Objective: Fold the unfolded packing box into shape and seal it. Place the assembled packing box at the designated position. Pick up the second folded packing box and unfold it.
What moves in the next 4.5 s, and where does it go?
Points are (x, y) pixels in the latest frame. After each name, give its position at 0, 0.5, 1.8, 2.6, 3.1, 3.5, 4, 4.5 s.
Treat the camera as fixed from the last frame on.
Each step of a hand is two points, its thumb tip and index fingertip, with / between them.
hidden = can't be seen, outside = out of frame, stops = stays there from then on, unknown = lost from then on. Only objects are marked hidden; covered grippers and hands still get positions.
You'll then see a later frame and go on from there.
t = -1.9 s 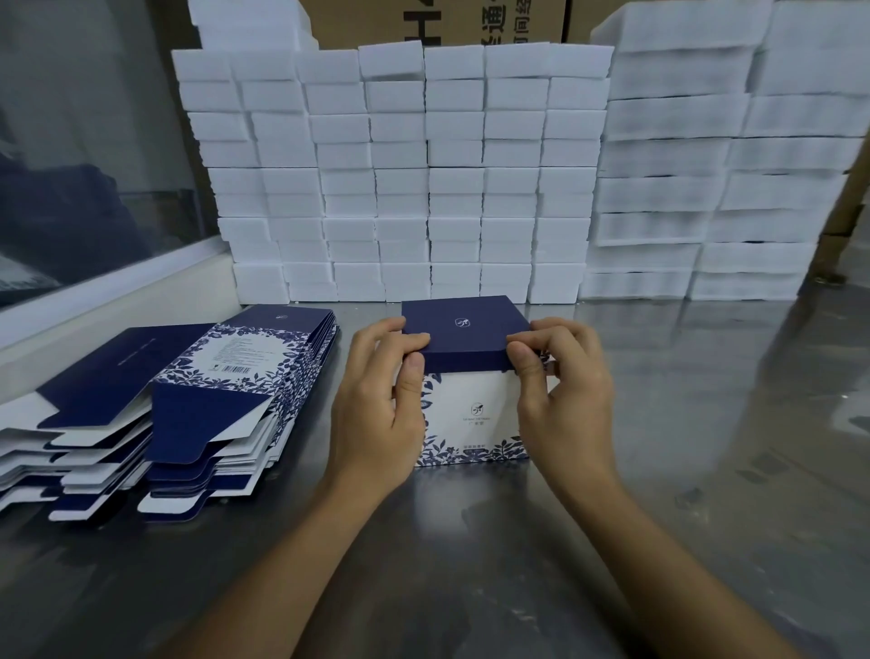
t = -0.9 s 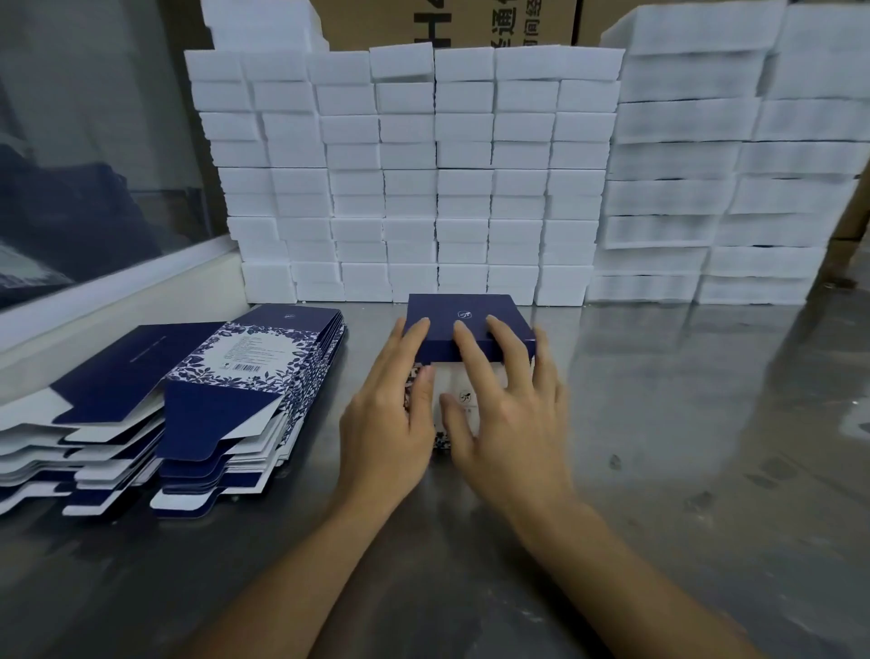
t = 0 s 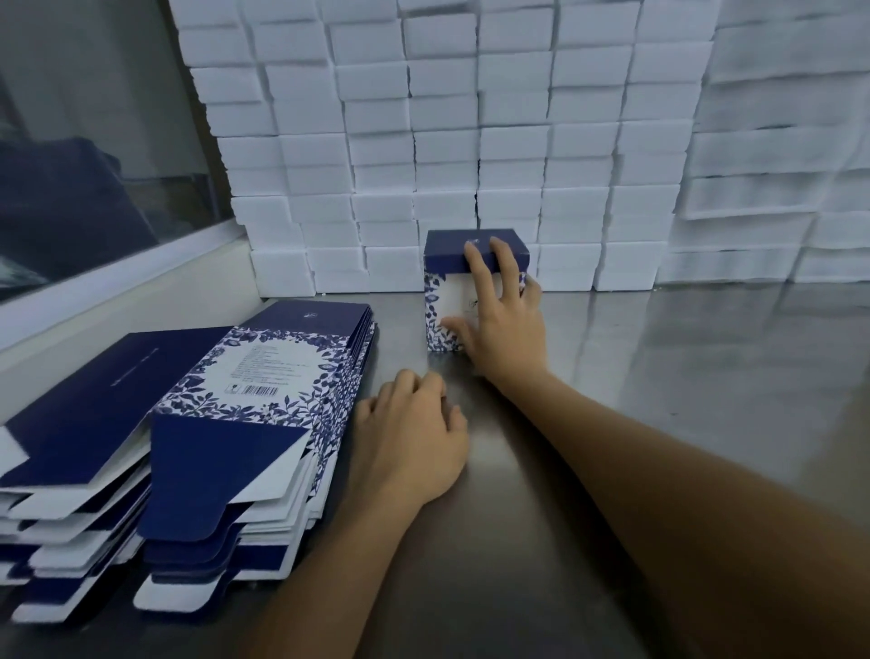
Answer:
navy and white floral packing box: (473, 289) (447, 274) (564, 269) stops
navy and white floral packing box: (193, 389) (193, 389) (199, 414) (214, 410) (192, 401) (214, 315) (493, 359) (549, 379)
left hand: (457, 398)/(445, 395) (456, 396)/(443, 393) (325, 401)/(267, 402) (308, 406)/(281, 376) (285, 413)/(304, 388) (293, 386)/(351, 372) (565, 470)/(564, 483) (401, 401)/(388, 335)
right hand: (444, 318)/(473, 249) (456, 315)/(450, 266) (585, 399)/(575, 405) (596, 397)/(588, 399) (579, 405)/(569, 413) (566, 404)/(558, 419) (581, 384)/(551, 381) (669, 368)/(639, 364)

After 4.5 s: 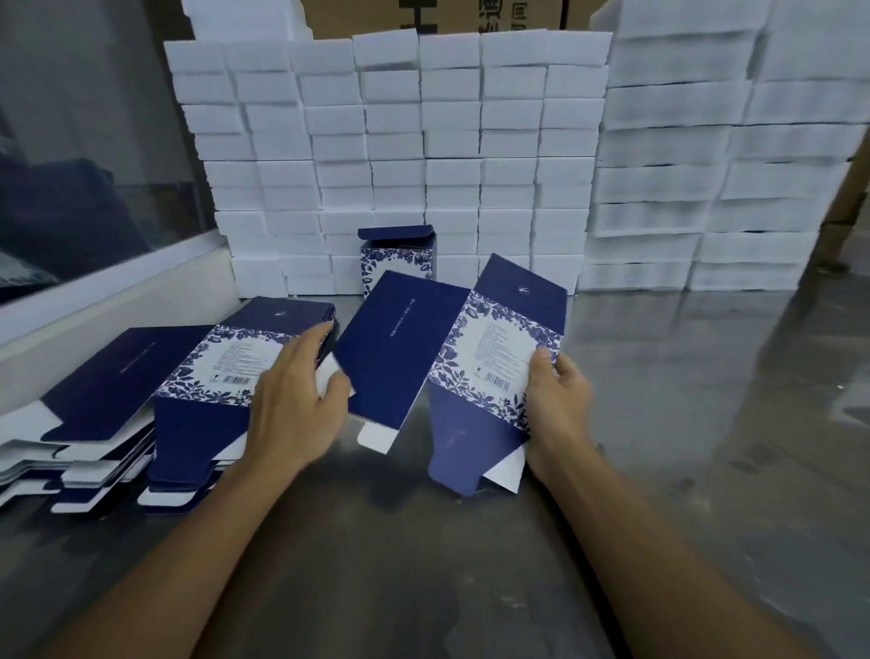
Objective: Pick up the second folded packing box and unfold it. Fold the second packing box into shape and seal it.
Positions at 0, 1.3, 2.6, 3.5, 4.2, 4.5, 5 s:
navy and white floral packing box: (449, 356) (407, 329) (429, 332) (403, 331) (428, 348) (421, 331) (420, 320)
left hand: (337, 369)/(330, 322) (389, 377)/(399, 353) (361, 327)/(366, 339) (328, 325)/(338, 348) (382, 360)/(362, 405) (384, 360)/(397, 410) (393, 367)/(420, 406)
right hand: (539, 349)/(520, 347) (474, 327)/(489, 288) (527, 319)/(488, 326) (467, 392)/(455, 336) (492, 354)/(491, 349) (462, 364)/(469, 376) (439, 382)/(444, 421)

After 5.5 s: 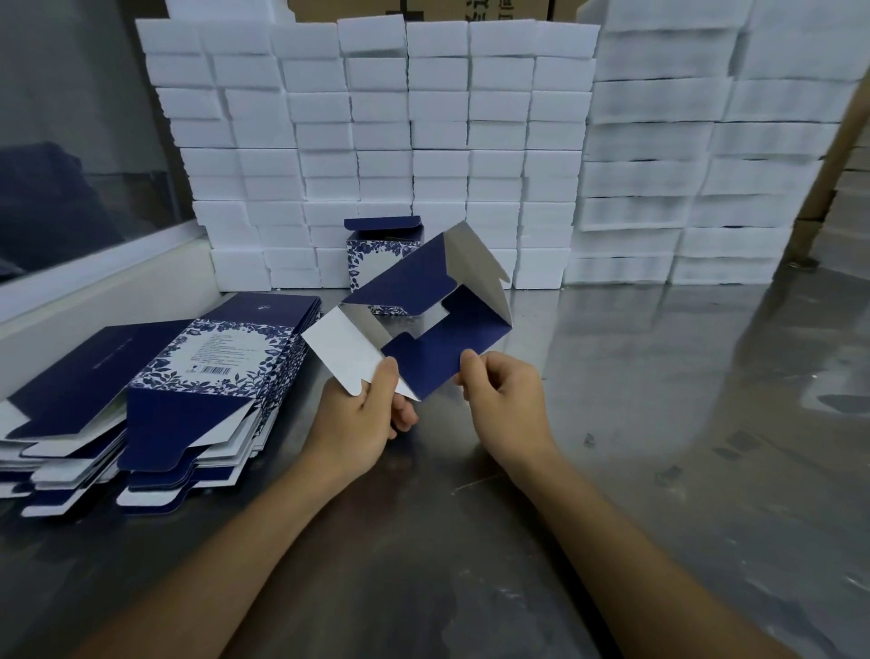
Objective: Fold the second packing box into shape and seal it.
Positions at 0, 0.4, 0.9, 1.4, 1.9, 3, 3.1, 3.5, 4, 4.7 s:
navy and white floral packing box: (419, 315) (416, 319) (417, 330) (423, 343) (409, 342) (409, 346) (405, 344) (404, 344) (436, 353) (433, 356)
left hand: (385, 360)/(401, 410) (381, 359)/(405, 411) (380, 369)/(397, 408) (391, 367)/(353, 298) (386, 342)/(369, 320) (385, 338)/(371, 329) (381, 336)/(368, 329) (377, 332)/(365, 325) (370, 331)/(398, 318) (379, 341)/(361, 377)
right hand: (467, 348)/(461, 391) (480, 340)/(467, 379) (493, 352)/(508, 390) (483, 320)/(469, 335) (462, 339)/(460, 331) (461, 357)/(461, 372) (453, 370)/(457, 381) (453, 392)/(459, 396) (473, 328)/(469, 323) (473, 313)/(473, 336)

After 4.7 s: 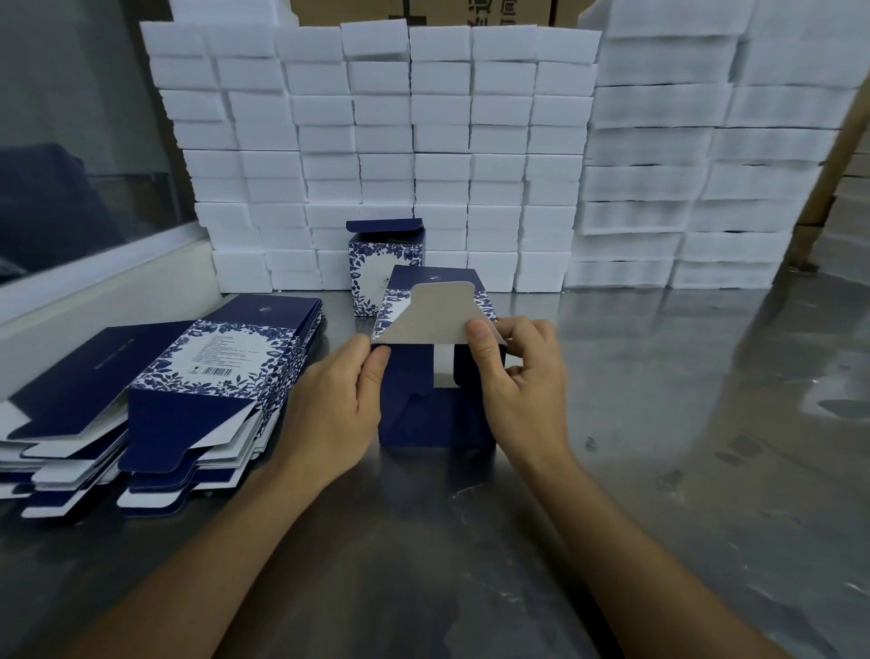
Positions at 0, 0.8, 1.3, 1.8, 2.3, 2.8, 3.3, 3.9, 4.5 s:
left hand: (382, 343)/(363, 380) (390, 371)/(364, 416) (392, 402)/(383, 411) (390, 362)/(383, 350) (385, 347)/(389, 329) (391, 346)/(398, 342) (395, 347)/(396, 337) (389, 348)/(388, 335) (407, 390)/(359, 307)
right hand: (476, 317)/(475, 340) (477, 325)/(470, 333) (481, 324)/(470, 333) (482, 330)/(471, 323) (452, 352)/(444, 337) (423, 350)/(412, 343) (449, 346)/(445, 340) (479, 338)/(475, 335) (429, 398)/(468, 328)

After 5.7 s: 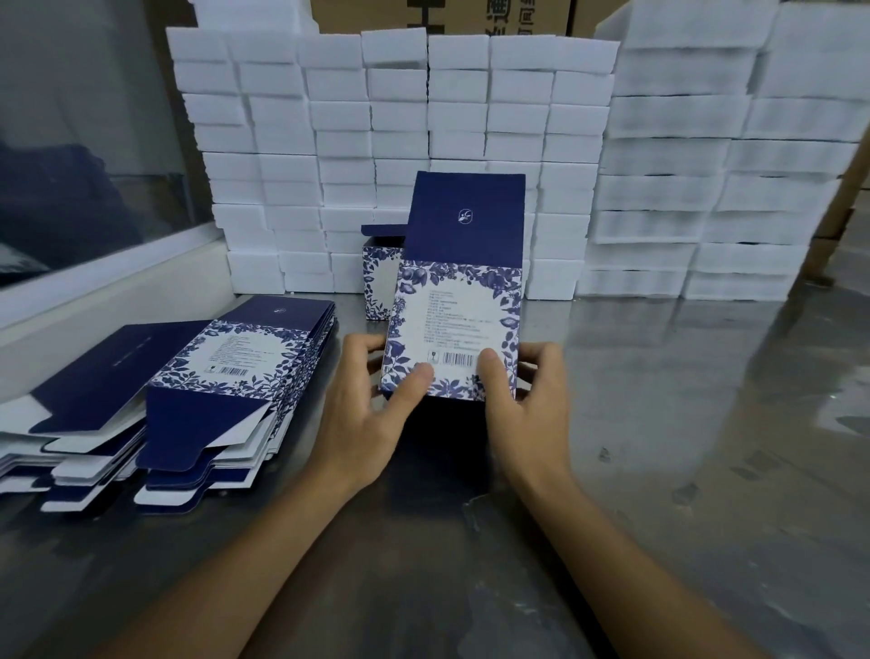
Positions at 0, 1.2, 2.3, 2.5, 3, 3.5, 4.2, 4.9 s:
navy and white floral packing box: (454, 319) (473, 369) (431, 344) (435, 347) (446, 348) (443, 349) (429, 344) (411, 356)
left hand: (427, 369)/(405, 347) (444, 411)/(427, 368) (421, 421)/(366, 296) (426, 426)/(373, 297) (440, 431)/(379, 295) (454, 402)/(385, 307) (356, 308)/(394, 316) (312, 283)/(270, 245)
right hand: (489, 352)/(500, 350) (565, 332)/(500, 372) (448, 378)/(470, 422) (477, 358)/(494, 411) (517, 361)/(530, 403) (505, 332)/(482, 349) (494, 330)/(483, 327) (497, 328)/(459, 333)

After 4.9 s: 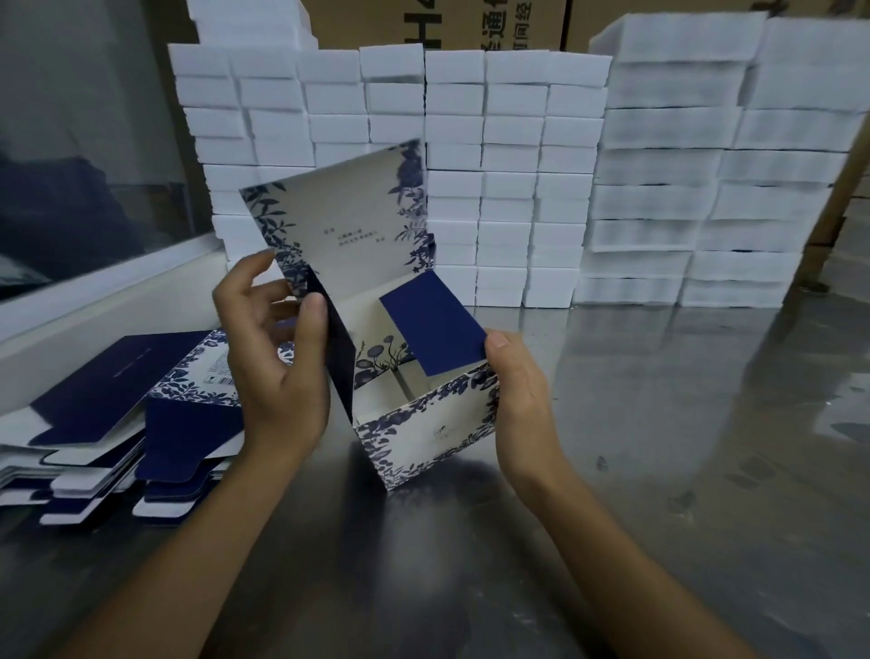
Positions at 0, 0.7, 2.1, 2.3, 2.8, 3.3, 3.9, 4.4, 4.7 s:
navy and white floral packing box: (408, 367) (440, 342) (419, 355) (418, 354) (432, 354) (422, 366) (419, 342) (430, 347) (456, 346)
left hand: (310, 295)/(269, 258) (414, 366)/(397, 381) (342, 360)/(325, 397) (344, 358)/(335, 393) (352, 343)/(360, 314) (336, 321)/(346, 325) (347, 327)/(365, 335) (384, 354)/(406, 344) (412, 366)/(436, 361)
right hand: (493, 339)/(456, 343) (507, 333)/(509, 326) (447, 377)/(484, 320) (445, 377)/(485, 320) (470, 352)/(506, 337) (506, 335)/(464, 368) (480, 355)/(486, 334) (501, 332)/(462, 327) (558, 321)/(496, 326)

